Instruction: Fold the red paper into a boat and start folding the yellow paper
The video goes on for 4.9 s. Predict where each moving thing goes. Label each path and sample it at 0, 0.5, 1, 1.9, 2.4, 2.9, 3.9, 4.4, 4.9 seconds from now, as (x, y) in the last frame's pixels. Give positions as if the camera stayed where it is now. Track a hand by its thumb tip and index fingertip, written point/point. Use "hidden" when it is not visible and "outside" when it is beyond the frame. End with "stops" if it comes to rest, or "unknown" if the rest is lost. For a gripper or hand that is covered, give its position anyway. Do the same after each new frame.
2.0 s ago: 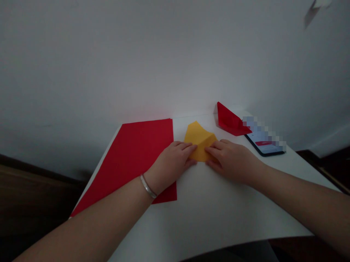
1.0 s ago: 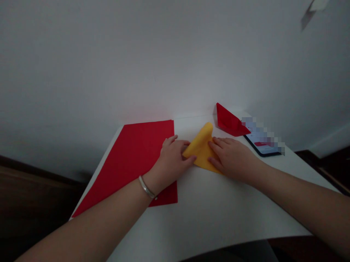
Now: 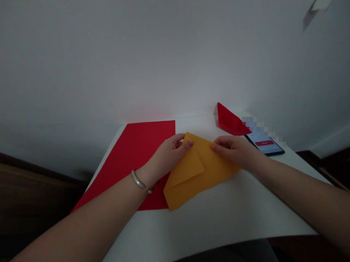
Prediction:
yellow folded paper: (198, 168) (195, 153) (200, 153) (197, 151) (198, 153) (200, 153) (197, 149) (196, 154) (194, 154)
left hand: (194, 141)/(194, 142) (178, 145)/(183, 137) (195, 166)/(195, 151) (198, 168)/(199, 151) (199, 169)/(197, 150) (200, 170)/(197, 150) (196, 162)/(196, 156) (182, 152)/(174, 159) (182, 153)/(176, 157)
right hand: (212, 145)/(212, 152) (212, 147)/(208, 145) (214, 148)/(209, 145) (207, 167)/(198, 154) (228, 162)/(214, 152) unknown

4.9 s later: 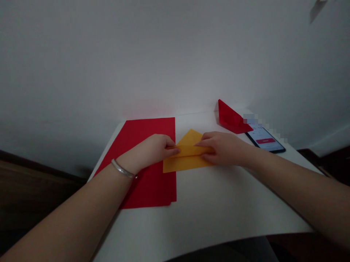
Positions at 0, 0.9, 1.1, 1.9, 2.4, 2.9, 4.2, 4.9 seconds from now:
yellow folded paper: (192, 151) (190, 148) (190, 148) (189, 145) (190, 145) (191, 147) (192, 144) (194, 145)
left hand: (180, 150)/(173, 155) (176, 145)/(172, 148) (176, 143)/(177, 138) (202, 171)/(197, 158) (203, 171)/(192, 153) (201, 171)/(177, 155) (205, 175)/(197, 150) (203, 175)/(197, 150)
right hand: (204, 154)/(196, 150) (196, 144)/(197, 146) (196, 145)/(197, 146) (195, 144)/(196, 142) (194, 145)/(197, 141) (194, 145)/(196, 141) (205, 144)/(197, 145) (210, 154)/(204, 154)

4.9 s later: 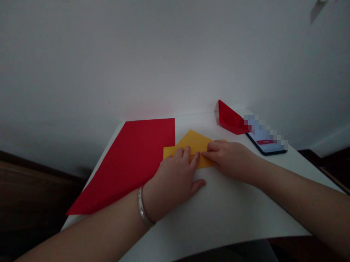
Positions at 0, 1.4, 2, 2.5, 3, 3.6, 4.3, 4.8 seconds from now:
yellow folded paper: (195, 148) (195, 147) (194, 150) (193, 150) (197, 150) (201, 147) (193, 140) (201, 163)
left hand: (205, 180)/(199, 154) (204, 176)/(198, 153) (195, 177)/(169, 157) (190, 163)/(163, 166) (191, 155)/(188, 143) (182, 147)/(185, 145) (206, 156)/(205, 145) (176, 139)/(177, 143)
right hand: (211, 157)/(205, 158) (209, 159)/(203, 151) (206, 163)/(211, 152) (212, 159)/(224, 162) (212, 152)/(224, 154) (229, 132)/(218, 120) (205, 142)/(200, 137) (209, 148)/(201, 142)

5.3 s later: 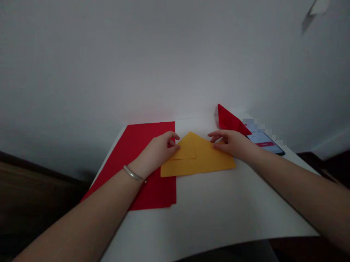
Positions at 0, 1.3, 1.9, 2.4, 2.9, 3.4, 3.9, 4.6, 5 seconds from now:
yellow folded paper: (196, 156) (197, 149) (195, 145) (192, 147) (192, 147) (191, 146) (191, 145) stops
left hand: (179, 146)/(179, 141) (198, 167)/(197, 149) (191, 159)/(192, 155) (182, 152)/(174, 159) (183, 152)/(179, 155) (182, 151)/(180, 152) (178, 150)/(180, 145) (200, 170)/(194, 158) (198, 168)/(190, 161)
right hand: (213, 145)/(207, 137) (207, 166)/(198, 151) (205, 155)/(197, 152) (204, 151)/(202, 155) (199, 151)/(201, 150) (198, 150)/(198, 149) (197, 148)/(198, 147) (198, 148)/(199, 146) (195, 144)/(197, 144)

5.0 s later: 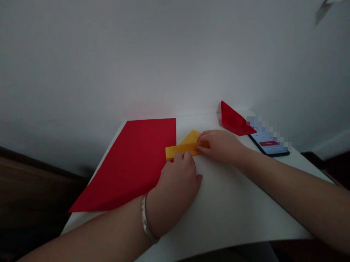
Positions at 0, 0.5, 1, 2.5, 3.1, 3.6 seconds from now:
yellow folded paper: (191, 146) (191, 146) (192, 146) (197, 148) stops
left hand: (199, 174)/(191, 165) (196, 174)/(181, 163) (185, 170)/(175, 170) (190, 154)/(190, 145) (200, 170)/(199, 167) (203, 176)/(203, 162)
right hand: (196, 147)/(199, 147) (198, 149)/(200, 147) (198, 150)/(200, 148) (205, 153)/(208, 153) (207, 151)/(208, 146) (211, 148)/(212, 145)

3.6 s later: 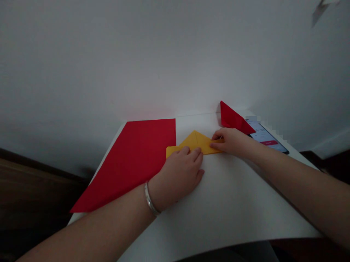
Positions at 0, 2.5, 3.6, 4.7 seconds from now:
left hand: (203, 170)/(203, 158) (198, 171)/(194, 163) (178, 148)/(174, 145) (187, 150)/(184, 153)
right hand: (211, 144)/(211, 142) (234, 151)/(239, 156) (208, 154)/(205, 152) (205, 149)/(203, 151)

